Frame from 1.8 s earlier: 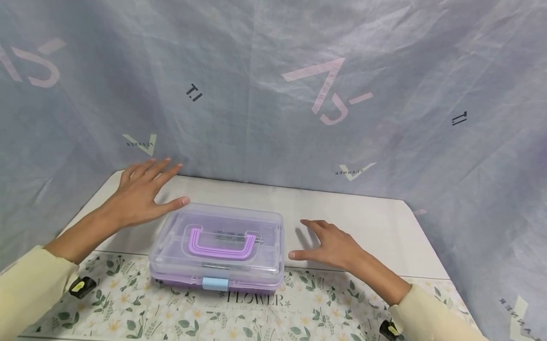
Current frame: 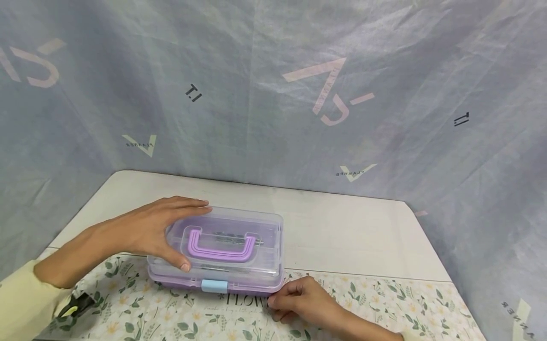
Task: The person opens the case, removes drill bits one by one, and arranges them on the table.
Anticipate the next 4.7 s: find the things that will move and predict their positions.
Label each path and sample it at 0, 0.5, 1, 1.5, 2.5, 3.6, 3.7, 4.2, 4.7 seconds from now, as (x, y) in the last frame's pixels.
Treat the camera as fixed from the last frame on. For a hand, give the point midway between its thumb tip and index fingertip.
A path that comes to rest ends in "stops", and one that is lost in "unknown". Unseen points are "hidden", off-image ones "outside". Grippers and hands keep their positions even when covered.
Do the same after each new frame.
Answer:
left hand: (201, 238) (203, 237) (203, 238) (203, 238) (204, 238) (201, 237) (201, 237) (184, 229) (174, 238)
right hand: (270, 307) (244, 304) (224, 299) (221, 294) (220, 293) (247, 307) (250, 308) (281, 290) (283, 253)

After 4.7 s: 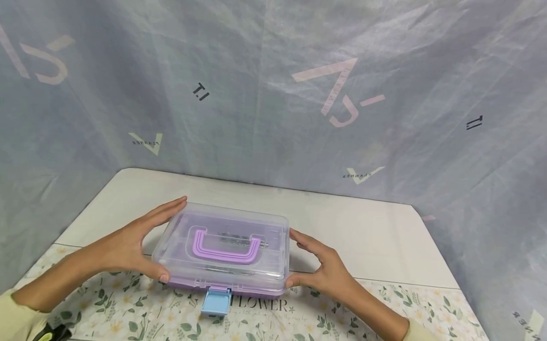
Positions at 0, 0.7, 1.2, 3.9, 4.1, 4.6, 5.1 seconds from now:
purple plastic case with clear lid: (222, 249) (222, 251) (222, 251) (223, 245) (222, 245) (225, 236) (226, 231)
left hand: (179, 238) (181, 239) (173, 240) (168, 218) (166, 216) (170, 202) (178, 187)
right hand: (288, 256) (287, 258) (289, 258) (292, 229) (293, 228) (292, 213) (293, 200)

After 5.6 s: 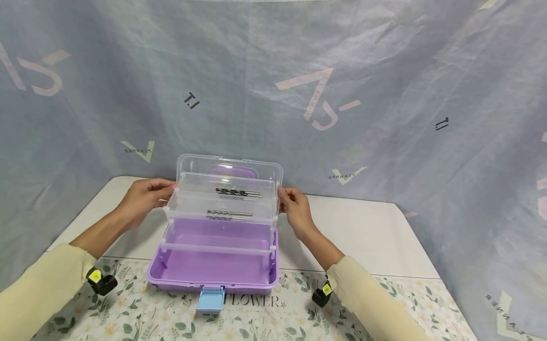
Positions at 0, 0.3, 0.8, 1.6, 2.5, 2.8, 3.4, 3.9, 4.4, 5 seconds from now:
left hand: (178, 187) (179, 188) (179, 194) (178, 198) (180, 203) (172, 213) (176, 241) stops
right hand: (279, 193) (278, 193) (276, 196) (276, 205) (276, 205) (276, 205) (276, 205) (279, 196) (276, 174) (260, 172)

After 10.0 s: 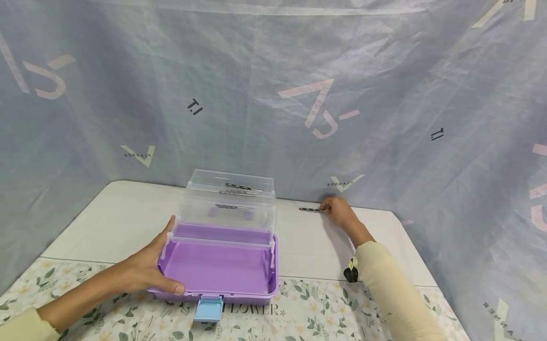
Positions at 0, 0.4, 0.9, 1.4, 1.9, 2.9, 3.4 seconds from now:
right hand: (325, 210) (324, 211) (323, 211) (317, 202) (291, 187) (257, 185) unknown

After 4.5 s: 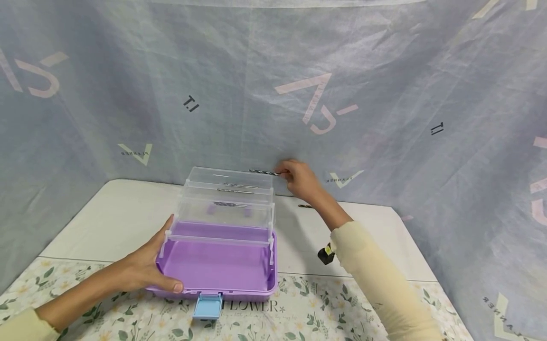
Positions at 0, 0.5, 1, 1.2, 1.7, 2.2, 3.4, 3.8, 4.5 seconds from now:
black and silver drill bit: (268, 172) (288, 180) (305, 201) (310, 207) (313, 210) stops
right hand: (281, 174) (301, 182) (316, 203) (320, 208) (325, 212) (326, 213) (310, 198) (291, 186) (259, 179)

